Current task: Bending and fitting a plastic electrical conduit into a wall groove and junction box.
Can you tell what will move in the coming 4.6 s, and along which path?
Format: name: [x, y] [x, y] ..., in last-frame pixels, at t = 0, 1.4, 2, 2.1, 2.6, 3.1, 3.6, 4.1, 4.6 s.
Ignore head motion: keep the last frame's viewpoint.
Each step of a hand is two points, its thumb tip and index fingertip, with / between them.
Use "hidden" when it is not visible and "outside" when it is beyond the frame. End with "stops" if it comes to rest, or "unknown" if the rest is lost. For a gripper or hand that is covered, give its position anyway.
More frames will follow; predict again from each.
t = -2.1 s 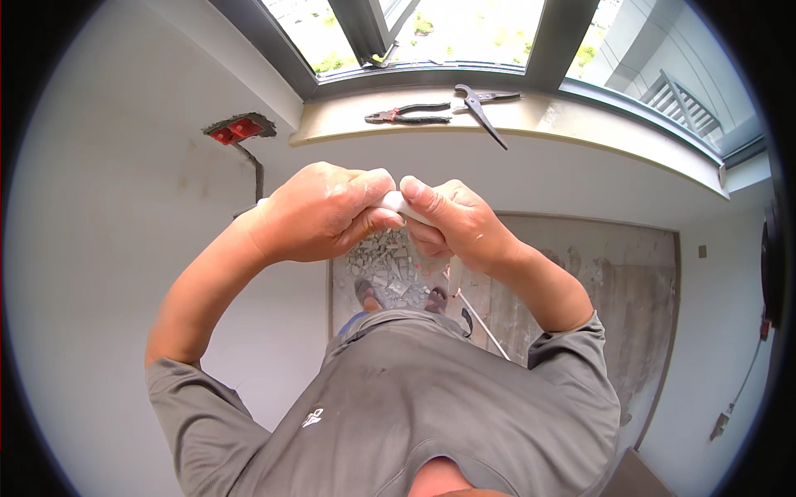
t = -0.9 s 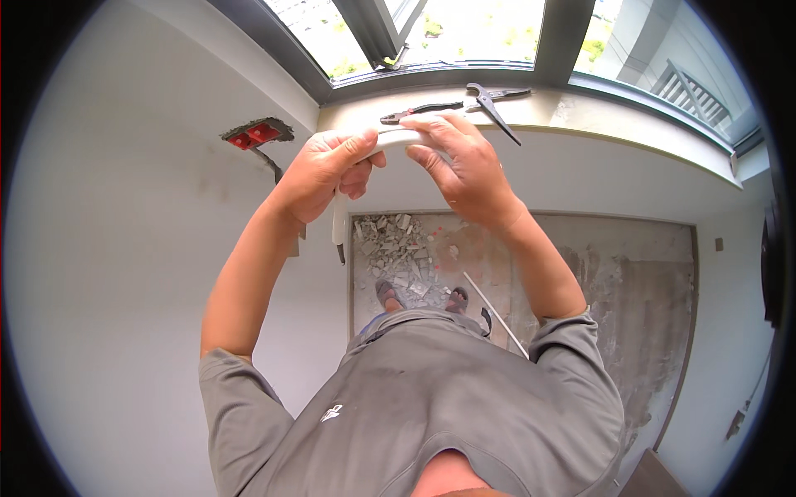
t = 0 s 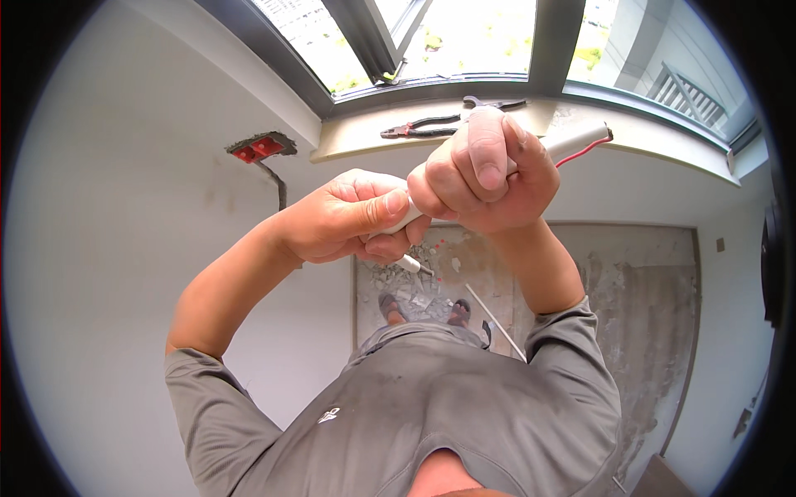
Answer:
white plastic conduit with bending spring and red wire inside: [403, 215] [402, 298] [389, 215] [393, 213] [409, 268] [377, 207] [347, 218] [334, 219] [342, 235]
left hand: [402, 183]/[410, 228] [406, 296]/[421, 332] [386, 198]/[399, 242] [383, 200]/[393, 245] [414, 256]/[402, 305] [367, 236]/[375, 241] [352, 230]/[337, 212] [335, 223]/[326, 209] [349, 244]/[337, 232]
right hand: [521, 121]/[498, 180] [502, 271]/[496, 315] [466, 135]/[432, 93] [482, 128]/[445, 79] [500, 200]/[495, 237] [517, 132]/[505, 124] [349, 219]/[379, 243] [339, 200]/[366, 235] [344, 230]/[374, 256]

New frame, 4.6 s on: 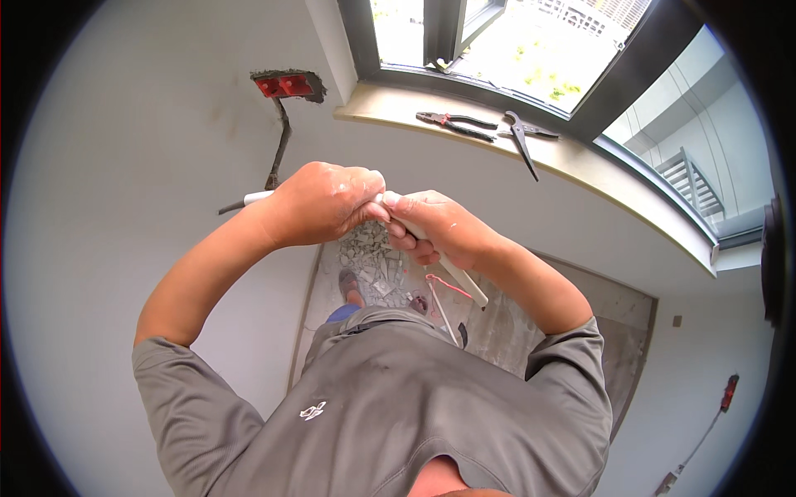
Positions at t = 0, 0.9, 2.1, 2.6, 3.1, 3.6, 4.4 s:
white plastic conduit with bending spring and red wire inside: [379, 200] [391, 205] [473, 229] [442, 173] [387, 133] [323, 137] [276, 135]
left hand: [381, 212]/[372, 195] [399, 229]/[371, 208] [485, 247]/[459, 242] [462, 188]/[435, 193] [356, 174]/[362, 168] [308, 184]/[319, 180] [273, 202]/[278, 198]
right hand: [387, 195]/[408, 232] [397, 200]/[418, 242] [510, 211]/[492, 274] [474, 157]/[473, 210] [450, 174]/[432, 164] [400, 129]/[393, 125] [293, 103]/[297, 101]

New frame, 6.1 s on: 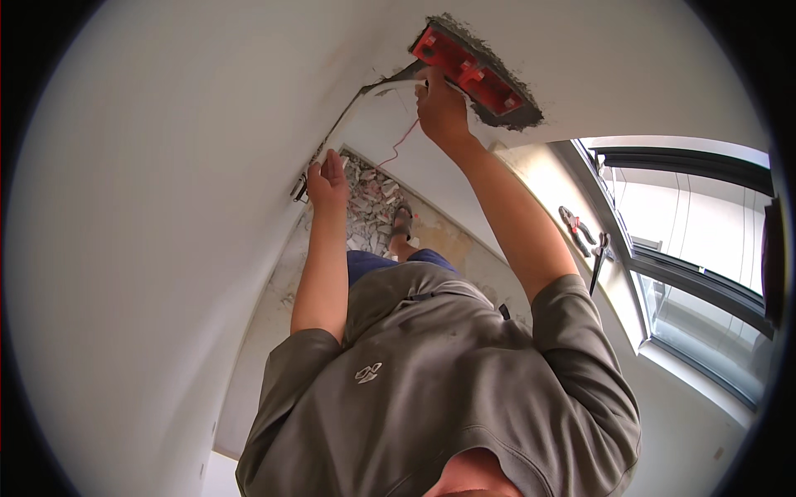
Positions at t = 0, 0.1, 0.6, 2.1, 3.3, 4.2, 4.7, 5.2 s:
white plastic conduit with bending spring and red wire inside: [364, 94] [363, 93] [358, 92] [452, 162] [600, 366] [603, 405] [593, 423] [593, 389]
left hand: [314, 161]/[318, 154] [315, 164]/[317, 157] [310, 159]/[316, 151] [340, 192]/[355, 185] [598, 364]/[574, 372] [604, 402]/[581, 407] [595, 414]/[566, 424] [586, 393]/[560, 393]
right hand: [418, 86]/[419, 73] [416, 86]/[416, 73] [405, 94]/[397, 84] [522, 279]/[513, 255] [617, 375]/[630, 353] [623, 394]/[639, 390] [616, 407]/[619, 420] [611, 390]/[625, 371]

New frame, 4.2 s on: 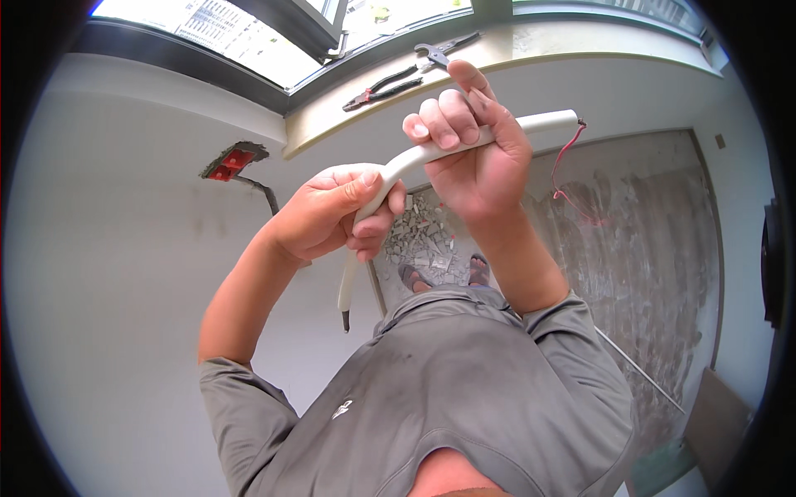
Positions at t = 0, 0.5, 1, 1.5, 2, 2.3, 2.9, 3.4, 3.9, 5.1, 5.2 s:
white plastic conduit with bending spring and red wire inside: [400, 164] [410, 202] [393, 169] [386, 180] [398, 172] [412, 151] [414, 153] [423, 152] [418, 161] [417, 165] [405, 166]
left hand: [372, 165]/[400, 204] [386, 192]/[393, 247] [352, 191]/[375, 222] [355, 201]/[385, 233] [367, 202]/[390, 234] [386, 207]/[391, 206] [375, 200]/[396, 230] [366, 218]/[376, 231] [367, 234]/[373, 238] [380, 247]/[386, 254] [386, 239]/[386, 238]
right hand: [483, 90]/[454, 52] [495, 119]/[478, 125] [422, 128]/[372, 104] [400, 125]/[358, 107] [402, 125]/[360, 113] [423, 103]/[407, 97] [412, 114]/[406, 107] [421, 114]/[415, 108] [415, 129]/[407, 125] [405, 140]/[396, 136] [388, 153]/[377, 147]

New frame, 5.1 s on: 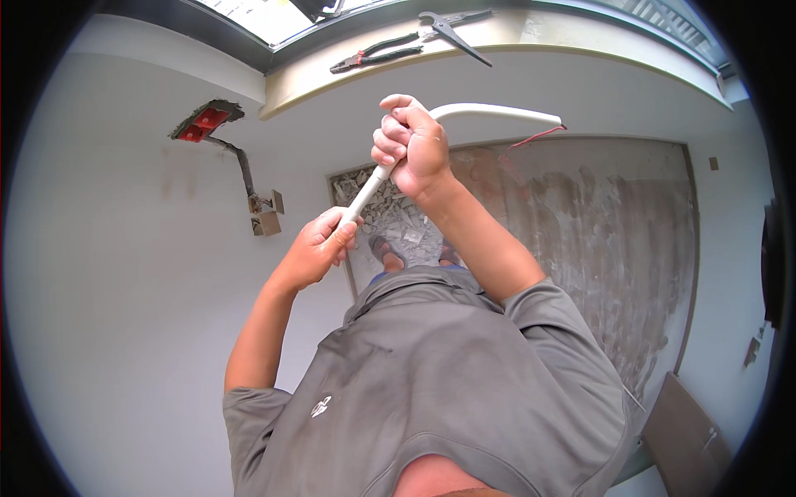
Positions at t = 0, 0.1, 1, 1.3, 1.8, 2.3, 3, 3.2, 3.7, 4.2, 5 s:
white plastic conduit with bending spring and red wire inside: [408, 139] [394, 138] [364, 203] [356, 211] [360, 204] [377, 188] [379, 166] [370, 159] [365, 166] [305, 182] [245, 172]
left hand: [357, 224]/[362, 232] [364, 216]/[364, 214] [339, 222]/[328, 208] [345, 221]/[329, 205] [357, 212]/[344, 199] [339, 201]/[324, 189] [339, 187]/[331, 178] [329, 192]/[319, 181] [317, 203]/[311, 200] [268, 232]/[260, 228] [277, 215]/[280, 214]
right hand: [398, 111]/[389, 104] [377, 122]/[365, 114] [365, 211]/[377, 207] [357, 214]/[386, 228] [359, 198]/[384, 223] [402, 203]/[408, 221] [452, 195]/[443, 210] [466, 189]/[451, 203] [464, 190]/[447, 204] [404, 182]/[402, 189] [221, 168]/[230, 113]

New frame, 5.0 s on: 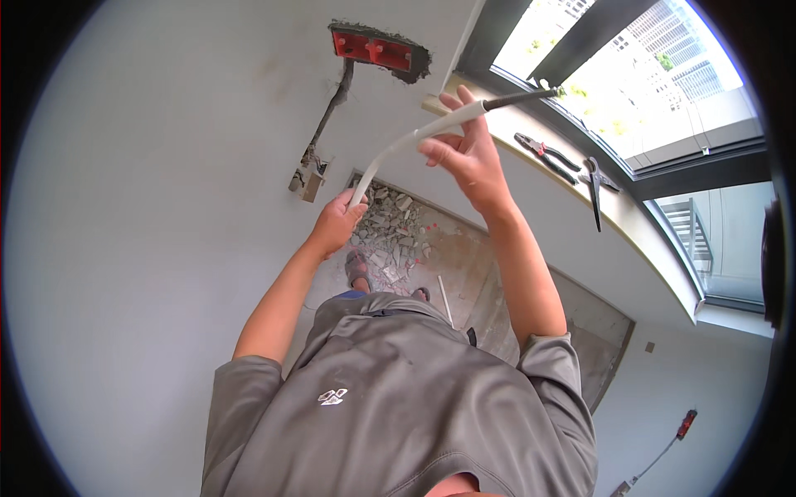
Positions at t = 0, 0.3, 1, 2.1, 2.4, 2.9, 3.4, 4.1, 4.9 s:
white plastic conduit with bending spring and red wire inside: [396, 145] [364, 132] [347, 111] [335, 98] [374, 105] [408, 125] [422, 143] [425, 144] [434, 117]
left hand: [364, 203]/[363, 202] [332, 201]/[338, 199] [324, 168]/[326, 167] [314, 151]/[316, 152] [350, 155]/[329, 157] [397, 135]/[393, 130] [422, 157]/[418, 143] [426, 151]/[416, 141] [442, 135]/[429, 129]
right hand: [428, 139]/[459, 93] [425, 91]/[415, 94] [385, 85]/[378, 84] [353, 82]/[349, 79] [445, 96]/[438, 92] [484, 163]/[475, 164] [430, 135]/[438, 167] [423, 122]/[453, 157] [439, 83]/[479, 132]

